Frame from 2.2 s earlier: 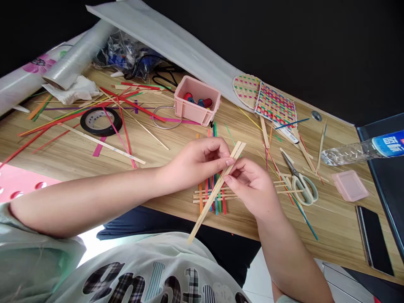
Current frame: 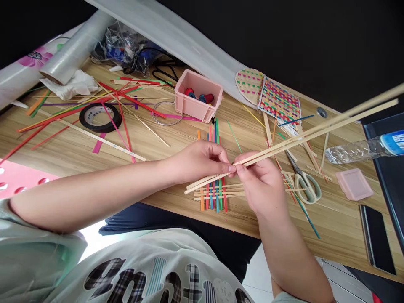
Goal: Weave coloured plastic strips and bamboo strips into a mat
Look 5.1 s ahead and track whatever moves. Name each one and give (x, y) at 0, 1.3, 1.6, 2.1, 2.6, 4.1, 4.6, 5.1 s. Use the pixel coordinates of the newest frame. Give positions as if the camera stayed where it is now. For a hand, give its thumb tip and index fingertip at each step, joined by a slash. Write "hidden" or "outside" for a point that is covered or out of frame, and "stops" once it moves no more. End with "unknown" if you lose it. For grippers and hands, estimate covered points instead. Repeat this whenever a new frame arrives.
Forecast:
long flat bamboo strip: (284, 145) (195, 53) (159, 144) (143, 157) stops
long flat bamboo strip: (288, 147) (310, 153) (318, 149) (305, 186) (276, 198) (185, 175) (202, 179) (272, 185)
left hand: (246, 175)/(229, 172) (194, 77)/(185, 88) (148, 146)/(144, 149) (210, 235)/(207, 229) (183, 225)/(183, 230) (175, 201)/(177, 202) unknown
right hand: (235, 164)/(239, 160) (287, 147)/(296, 147) (271, 154)/(285, 145) (225, 211)/(237, 196) (195, 236)/(200, 228) (193, 241)/(200, 233) (200, 245)/(208, 237) (258, 212)/(267, 206)

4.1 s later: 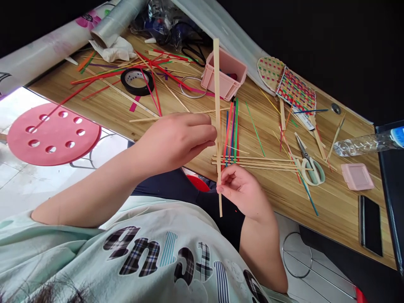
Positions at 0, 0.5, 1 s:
long flat bamboo strip: (218, 126) (227, 138) (288, 148)
right hand: (216, 186)/(221, 181) (222, 189)/(228, 185) (272, 172)/(281, 166)

